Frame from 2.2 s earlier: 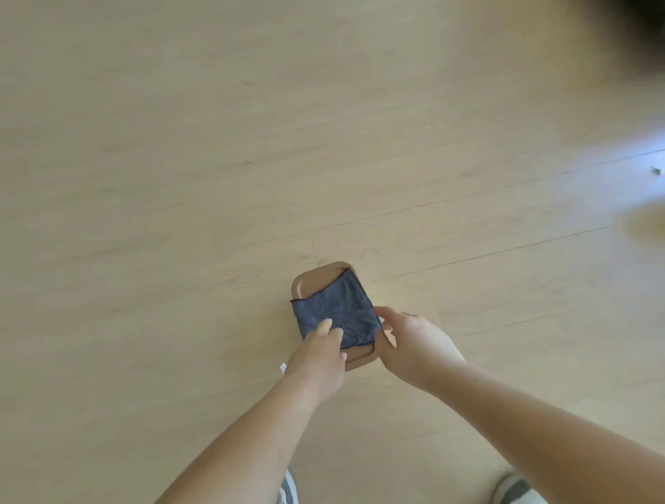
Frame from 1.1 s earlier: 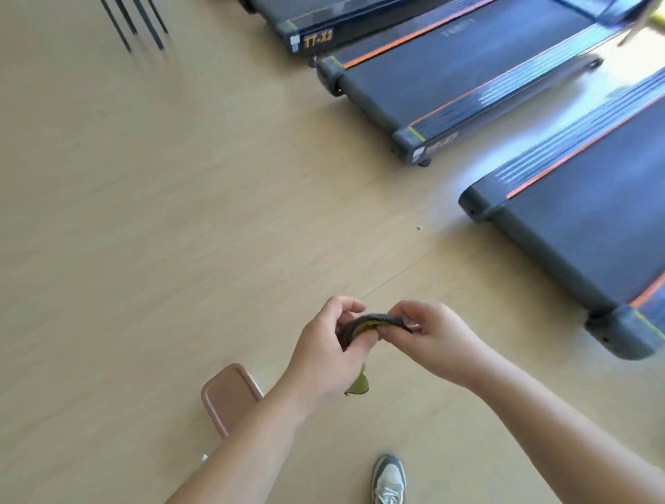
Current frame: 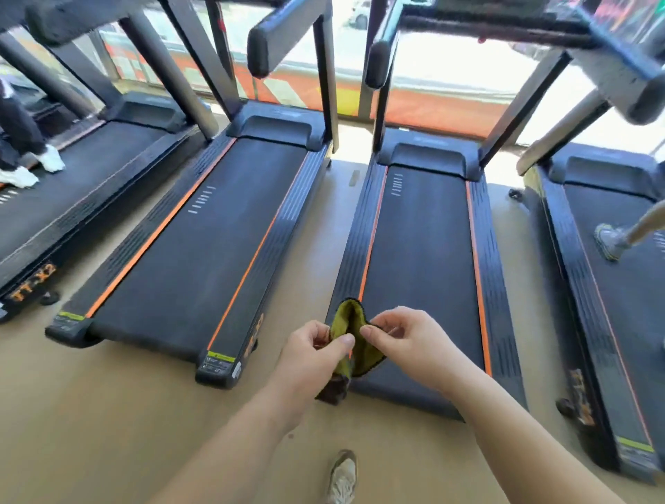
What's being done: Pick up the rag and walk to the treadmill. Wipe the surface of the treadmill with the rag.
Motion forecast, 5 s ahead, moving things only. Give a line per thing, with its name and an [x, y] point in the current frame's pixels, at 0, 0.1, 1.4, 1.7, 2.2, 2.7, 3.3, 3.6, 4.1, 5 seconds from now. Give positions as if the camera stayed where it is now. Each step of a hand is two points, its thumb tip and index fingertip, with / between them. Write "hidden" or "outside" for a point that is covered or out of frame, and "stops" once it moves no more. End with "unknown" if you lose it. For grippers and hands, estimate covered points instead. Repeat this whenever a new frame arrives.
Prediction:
green and gray rag: [354, 336] [354, 293] [448, 204] [452, 219] [428, 235] [402, 216] [410, 199] [412, 195] [408, 189] [407, 188]
left hand: [349, 338]/[339, 348] [353, 286]/[345, 295] [453, 196]/[456, 198] [443, 221]/[444, 218] [435, 229]/[435, 227] [413, 210]/[409, 211] [411, 187]/[416, 186] [406, 180]/[413, 181] [406, 180]/[413, 180] [406, 175]/[414, 175]
right hand: [361, 328]/[364, 332] [361, 282]/[363, 287] [466, 199]/[455, 199] [462, 220]/[455, 215] [442, 236]/[438, 237] [412, 219]/[409, 220] [407, 191]/[413, 191] [406, 185]/[416, 187] [400, 184]/[405, 184] [402, 183]/[408, 183]

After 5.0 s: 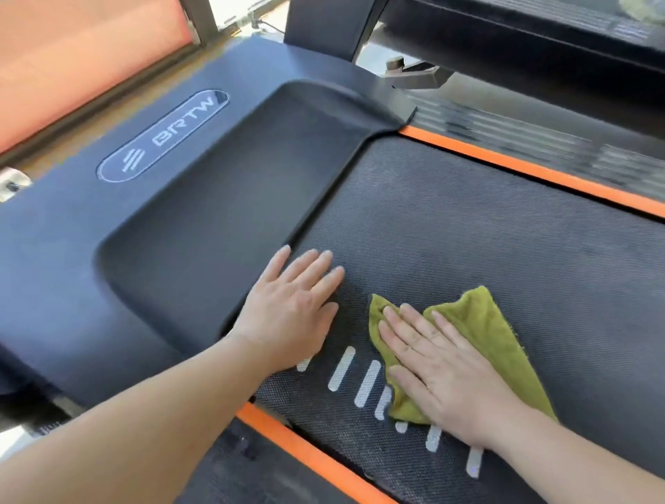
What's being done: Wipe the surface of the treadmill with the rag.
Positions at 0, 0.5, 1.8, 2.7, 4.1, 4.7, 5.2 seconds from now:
green and gray rag: [459, 356] [448, 285] [382, 261] [386, 216] [384, 248] [325, 289] [315, 317]
left hand: [332, 305]/[335, 270] [297, 281]/[281, 242] [296, 284]/[277, 246] [295, 283]/[277, 245] [225, 316]/[226, 289] [227, 314]/[229, 287] [239, 328]/[262, 302]
right hand: [394, 360]/[384, 319] [389, 262]/[393, 234] [338, 284]/[319, 256] [345, 209]/[349, 185] [327, 248]/[335, 223] [273, 319]/[264, 286] [402, 310]/[420, 276]

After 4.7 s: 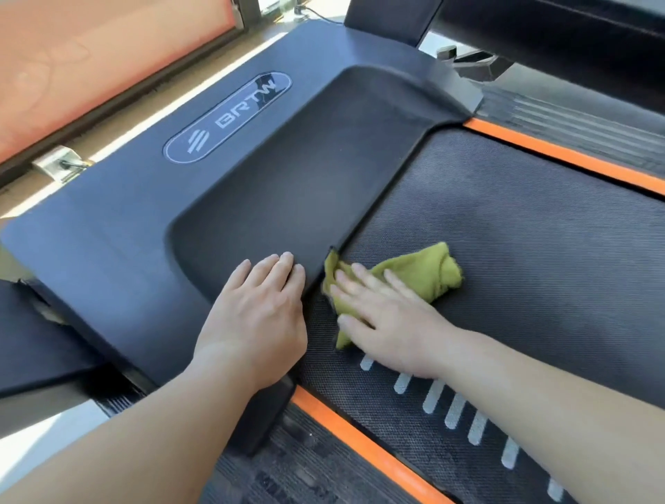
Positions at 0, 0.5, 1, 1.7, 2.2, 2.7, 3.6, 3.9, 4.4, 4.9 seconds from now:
green and gray rag: [390, 286] [382, 314] [392, 264] [458, 302] [365, 298] [362, 320] [391, 309] [394, 249] [400, 225] [436, 264]
left hand: [295, 305]/[293, 276] [306, 320]/[327, 295] [407, 289]/[402, 247] [438, 267]/[449, 255] [420, 327]/[419, 280] [423, 352]/[401, 304] [436, 342]/[430, 298] [423, 273]/[428, 241] [430, 236]/[433, 213] [435, 244]/[430, 229]
right hand: [341, 314]/[328, 278] [475, 314]/[492, 279] [474, 312]/[492, 277] [475, 313]/[493, 279] [473, 312]/[492, 277] [473, 313]/[493, 278] [473, 313]/[493, 278] [475, 311]/[491, 276] [503, 286]/[524, 255] [505, 286]/[523, 254]

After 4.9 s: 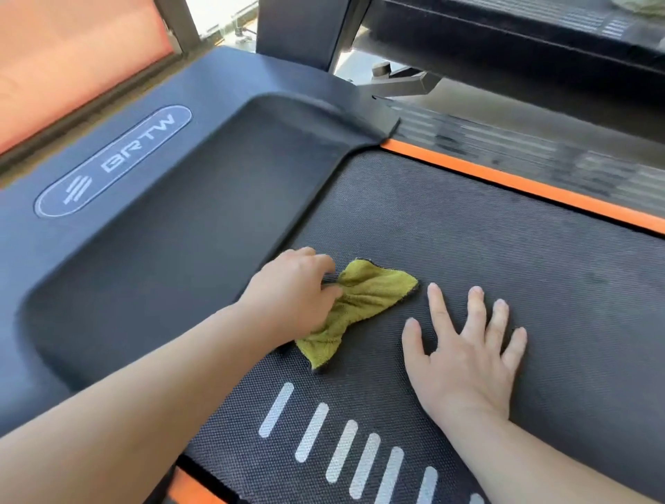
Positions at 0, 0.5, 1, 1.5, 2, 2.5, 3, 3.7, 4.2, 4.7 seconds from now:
green and gray rag: [345, 303] [349, 318] [327, 283] [325, 239] [311, 271] [313, 321] [307, 349] [331, 321] [334, 270] [335, 265]
left hand: [340, 284]/[338, 265] [374, 309]/[375, 279] [346, 235]/[343, 168] [366, 240]/[363, 209] [348, 266]/[353, 232] [349, 347]/[360, 300] [352, 388]/[349, 329] [334, 288]/[339, 274] [372, 290]/[376, 261] [375, 278]/[386, 245]
right hand: [414, 323]/[437, 283] [410, 329]/[437, 283] [414, 321]/[438, 283] [412, 322]/[437, 284] [413, 321]/[439, 284] [414, 319]/[439, 284] [412, 319]/[438, 286] [414, 319]/[438, 285] [416, 319]/[440, 283] [444, 277]/[469, 245]

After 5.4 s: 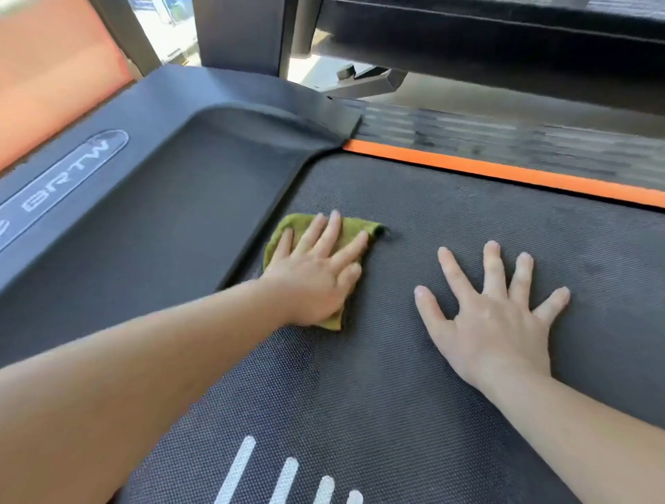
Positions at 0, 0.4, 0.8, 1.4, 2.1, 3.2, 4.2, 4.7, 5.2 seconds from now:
green and gray rag: [315, 260] [327, 289] [333, 283] [334, 213] [331, 191] [348, 199] [362, 203] [389, 227] [391, 233]
left hand: [357, 260]/[364, 225] [370, 319]/[376, 271] [374, 311]/[383, 263] [377, 209]/[367, 178] [362, 185]/[354, 159] [365, 212]/[370, 179] [389, 210]/[381, 172] [397, 253]/[404, 212] [410, 251]/[421, 214]

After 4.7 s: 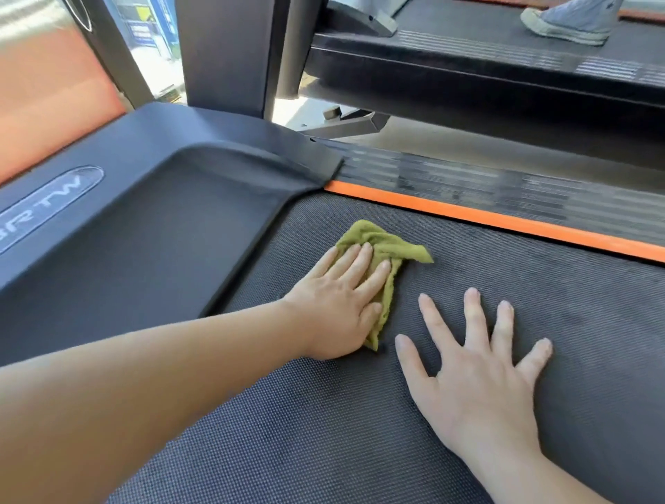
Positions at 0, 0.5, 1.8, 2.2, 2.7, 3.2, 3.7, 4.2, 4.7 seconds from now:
green and gray rag: [369, 272] [370, 278] [345, 256] [355, 297] [336, 304] [302, 255] [319, 281] [361, 328] [299, 269]
left hand: [376, 300]/[384, 257] [389, 298]/[401, 259] [356, 275]/[364, 247] [372, 345]/[392, 305] [336, 334]/[354, 293] [318, 283]/[314, 247] [355, 328]/[355, 281] [357, 377]/[372, 322] [320, 303]/[311, 263]

